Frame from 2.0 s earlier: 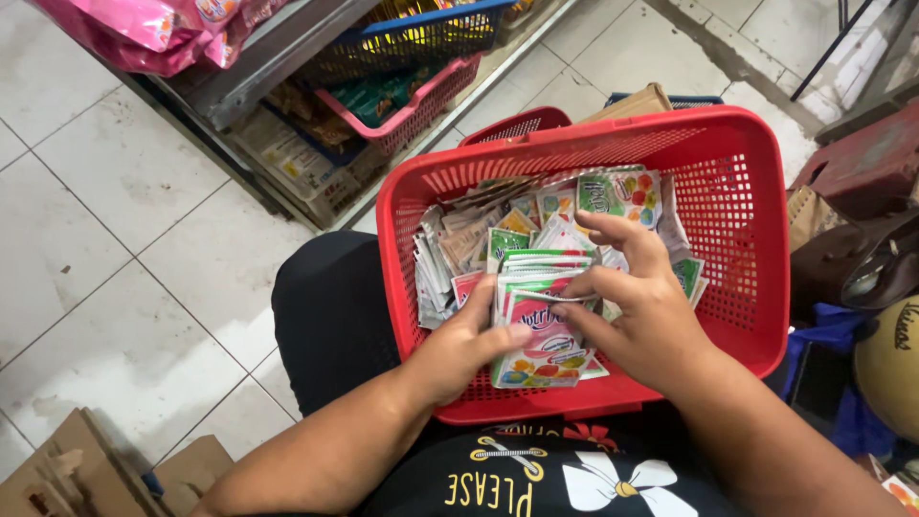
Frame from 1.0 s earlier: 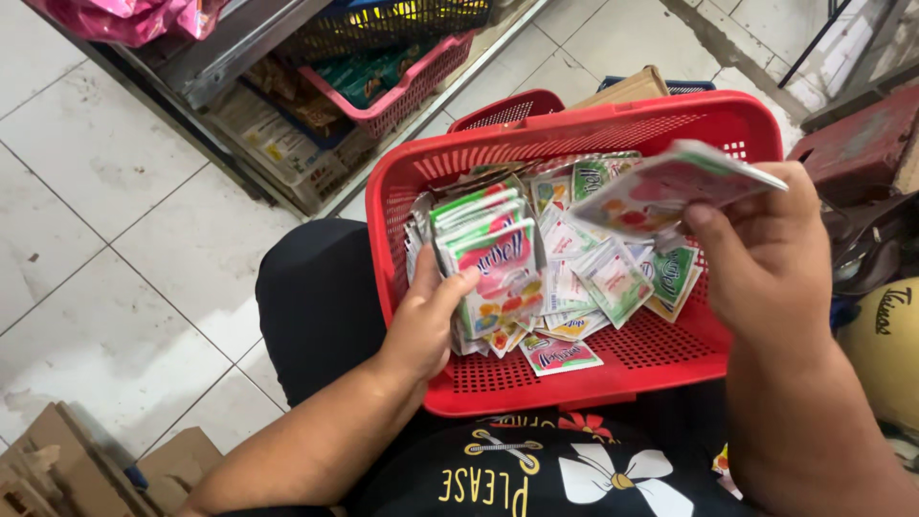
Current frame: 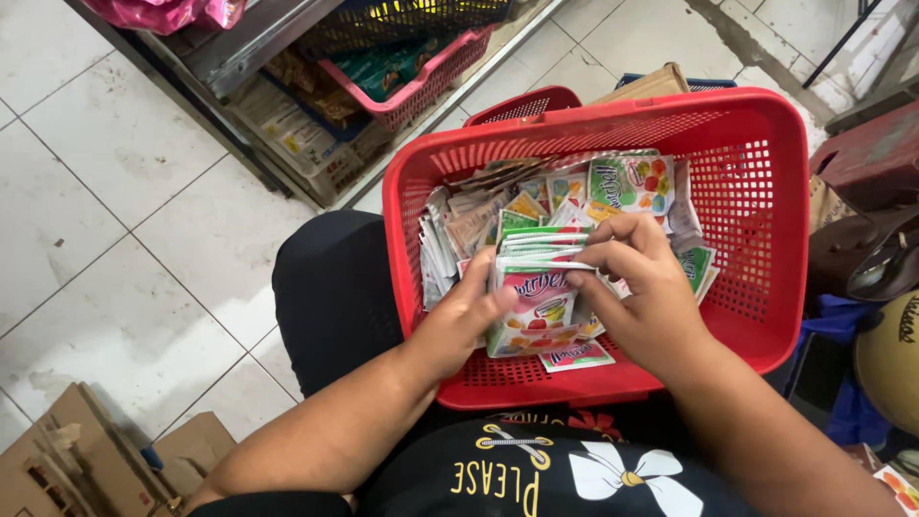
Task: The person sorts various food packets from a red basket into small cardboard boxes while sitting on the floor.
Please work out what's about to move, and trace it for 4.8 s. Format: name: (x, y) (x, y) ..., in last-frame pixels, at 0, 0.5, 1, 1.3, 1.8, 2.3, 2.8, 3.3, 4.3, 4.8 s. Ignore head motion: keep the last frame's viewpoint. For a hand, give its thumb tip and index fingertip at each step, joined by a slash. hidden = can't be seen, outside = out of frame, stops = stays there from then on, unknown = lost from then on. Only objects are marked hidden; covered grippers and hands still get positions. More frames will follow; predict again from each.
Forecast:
green Nutrijell box of pink packets: (538, 299) (540, 303) (575, 311) (666, 359) (883, 492) (779, 438) outside outside outside outside
pink Nutrijell packet: (538, 302) (540, 306) (571, 318) (661, 365) (882, 504) (780, 446) outside outside hidden hidden
left hand: (508, 287)/(521, 248) (517, 293)/(531, 255) (545, 317)/(555, 269) (628, 366)/(628, 309) (685, 426)/(705, 350) (659, 416)/(679, 349) (523, 256)/(535, 262) (559, 254)/(575, 258) (556, 258)/(562, 260) (537, 320)/(559, 270)
right hand: (573, 282)/(579, 266) (584, 283)/(593, 242) (622, 297)/(628, 239) (705, 344)/(701, 318) outside (812, 459)/(817, 453) outside outside outside outside

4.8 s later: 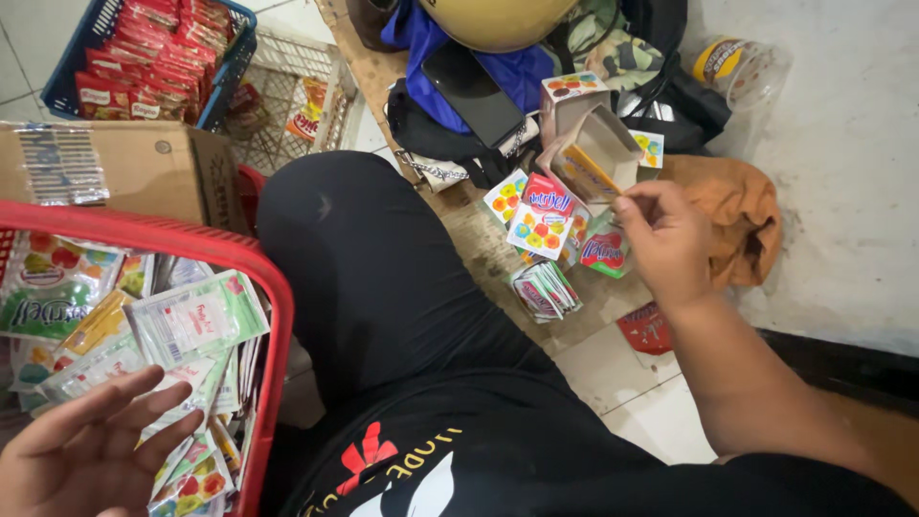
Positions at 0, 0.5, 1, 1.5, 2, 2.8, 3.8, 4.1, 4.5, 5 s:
yellow Nutrijell box: (592, 158) (554, 145) (339, 311) (267, 337) (333, 420) (322, 334) outside outside outside outside
brown Nutrijell box: (574, 98) (574, 98) (574, 98) (574, 98) (574, 98) (581, 183) hidden hidden hidden hidden
yellow Nutrijell packet: (93, 325) (93, 325) (93, 325) (93, 325) (93, 325) (93, 325) (93, 325) (114, 258) outside outside
left hand: (123, 481)/(112, 390) (364, 408)/(317, 299) (359, 373)/(242, 287) (353, 361)/(185, 278) (247, 435)/(361, 355) (237, 317)/(342, 285) outside outside outside outside
right hand: (622, 202)/(626, 194) (635, 196)/(642, 190) (453, 356)/(451, 348) (447, 293)/(444, 262) (526, 216)/(529, 200) (441, 365)/(438, 271) (58, 252)/(24, 237) (146, 227)/(127, 217) outside outside

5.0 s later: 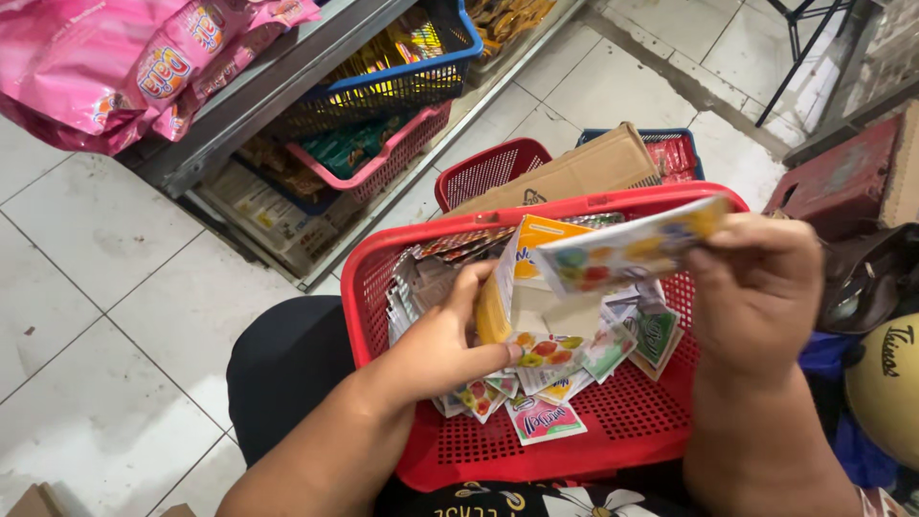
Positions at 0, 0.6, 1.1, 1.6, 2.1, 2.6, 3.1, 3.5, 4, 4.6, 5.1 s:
yellow Nutrijell box: (543, 299) (552, 324) (551, 320) (471, 251) (464, 252) (470, 255) (438, 237) (535, 305) (532, 336) (539, 352) (519, 317)
yellow Nutrijell packet: (629, 247) (555, 300) (557, 283) (461, 227) (452, 227) (453, 231) (421, 220) (514, 273) hidden hidden hidden
yellow Nutrijell packet: hidden hidden hidden hidden hidden hidden (616, 283) (599, 233) (532, 259) (551, 306) (523, 292)
left hand: (511, 355)/(501, 271) (522, 372)/(523, 289) (505, 376)/(513, 277) (432, 342)/(436, 236) (431, 350)/(422, 235) (436, 357)/(424, 237) (425, 342)/(412, 238) (507, 369)/(489, 269) (499, 330)/(498, 289) (510, 343)/(523, 304) (476, 317)/(499, 274)
right hand: (701, 253)/(737, 245) (580, 297)/(592, 269) (605, 281)/(666, 239) (591, 294)/(580, 273) (565, 312)/(565, 295) (548, 298)/(527, 262) (667, 251)/(649, 212) (665, 264)/(662, 247) (556, 318)/(587, 278) (556, 320)/(574, 258) (594, 292)/(613, 251)

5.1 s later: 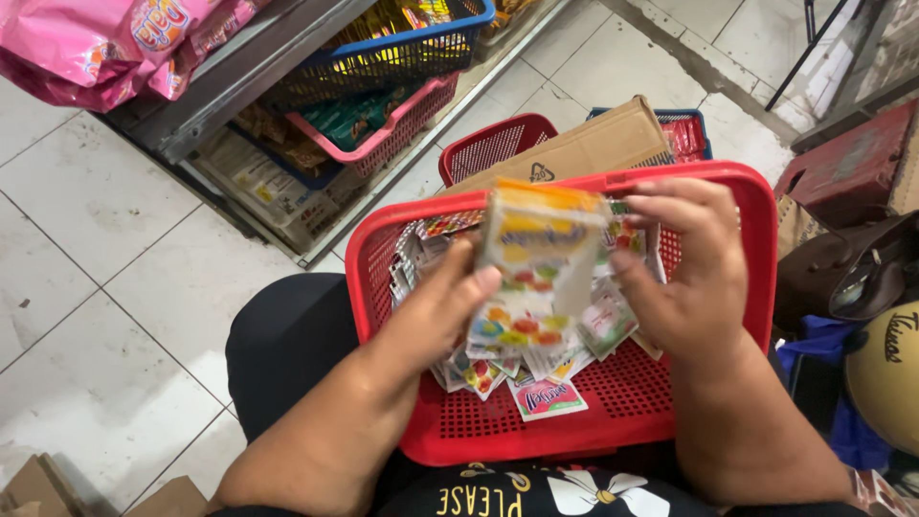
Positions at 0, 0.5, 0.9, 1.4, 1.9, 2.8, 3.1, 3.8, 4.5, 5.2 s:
yellow Nutrijell box: (534, 276) (485, 224) (455, 209) (489, 302) (535, 370) (434, 291) (440, 294) (478, 312) (511, 319) (520, 334)
yellow Nutrijell packet: (538, 251) (480, 205) (442, 188) (483, 282) hidden hidden hidden hidden hidden hidden
yellow Nutrijell packet: hidden hidden hidden (646, 242) (542, 344) (432, 272) (440, 275) (474, 296) (507, 299) hidden
yellow Nutrijell packet: hidden hidden hidden hidden hidden hidden hidden (611, 290) (559, 294) (513, 320)
left hand: (493, 273)/(514, 236) (431, 234)/(459, 203) (423, 240)/(431, 205) (457, 321)/(465, 291) (514, 381)/(521, 343) (396, 315)/(412, 276) (400, 314)/(418, 273) (445, 328)/(452, 295) (496, 341)/(475, 301) (491, 343)/(498, 316)
right hand: (610, 251)/(631, 208) (471, 284)/(448, 250) (532, 251)/(524, 239) (713, 230)/(715, 209) (558, 341)/(540, 285) (584, 343)/(574, 341) (587, 359)/(568, 353) (646, 291)/(639, 266) (587, 317)/(571, 298) (534, 336)/(522, 286)

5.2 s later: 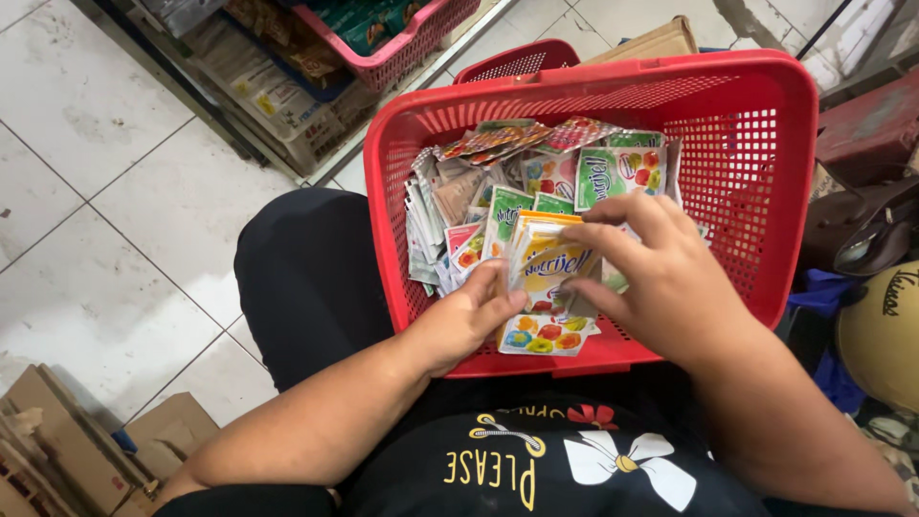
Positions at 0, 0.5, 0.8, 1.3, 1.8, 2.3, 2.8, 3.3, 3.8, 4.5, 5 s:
yellow Nutrijell box: (550, 287) (555, 290) (494, 236) (490, 236) (489, 230) (532, 271) (537, 280) (537, 276) (493, 237) (511, 252) (532, 291)
yellow Nutrijell packet: (557, 270) (562, 271) (490, 220) (485, 220) (483, 214) (535, 246) hidden hidden hidden hidden hidden
yellow Nutrijell packet: hidden hidden hidden (568, 289) (631, 263) (568, 252) (559, 256) (537, 262) (494, 223) (511, 235) hidden
yellow Nutrijell packet: hidden hidden hidden hidden hidden hidden hidden hidden hidden (590, 308) (541, 281)
left hand: (520, 294)/(525, 267) (529, 303)/(525, 270) (473, 260)/(472, 230) (468, 260)/(467, 232) (470, 255)/(469, 229) (506, 280)/(507, 250) (516, 296)/(506, 258) (507, 283)/(514, 254) (471, 262)/(472, 230) (481, 267)/(486, 246) (523, 313)/(510, 263)
right hand: (577, 289)/(573, 232) (554, 266)/(589, 201) (605, 278)/(593, 264) (614, 302)/(595, 287) (658, 244)/(664, 229) (623, 240)/(634, 219) (567, 252)/(576, 235) (569, 271)/(568, 226) (585, 238)/(593, 194) (647, 276)/(623, 269) (570, 299)/(559, 274)

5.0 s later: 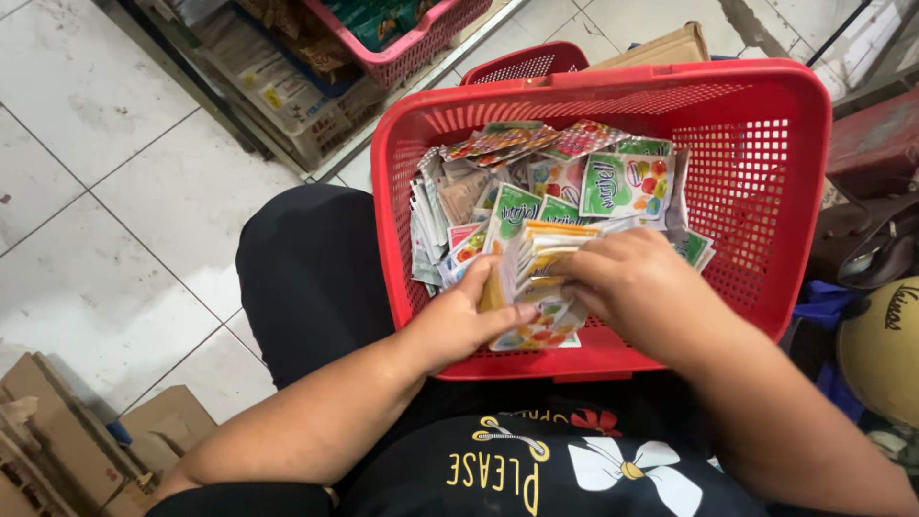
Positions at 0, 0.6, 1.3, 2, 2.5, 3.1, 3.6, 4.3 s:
yellow Nutrijell box: (538, 290) (520, 274) (468, 249) (493, 250) (537, 291) (525, 279) (503, 257) (530, 288)
yellow Nutrijell packet: (549, 280) (529, 271) (470, 240) (492, 243) (535, 284) hidden hidden hidden
yellow Nutrijell packet: hidden hidden (576, 230) (582, 267) (597, 236) (529, 275) (509, 252) hidden
yellow Nutrijell packet: hidden hidden hidden hidden (615, 261) (615, 261) (583, 271) (542, 279)
left hand: (529, 311)/(516, 262) (511, 308)/(495, 259) (459, 291)/(451, 246) (477, 280)/(470, 241) (510, 296)/(512, 266) (502, 298)/(496, 255) (488, 284)/(480, 247) (506, 298)/(504, 260)
right hand: (577, 299)/(567, 273) (584, 226)/(574, 199) (625, 286)/(607, 280) (621, 243)/(622, 232) (666, 208)/(665, 192) (614, 229)/(618, 205) (605, 251)/(608, 237) (566, 272)/(562, 254)

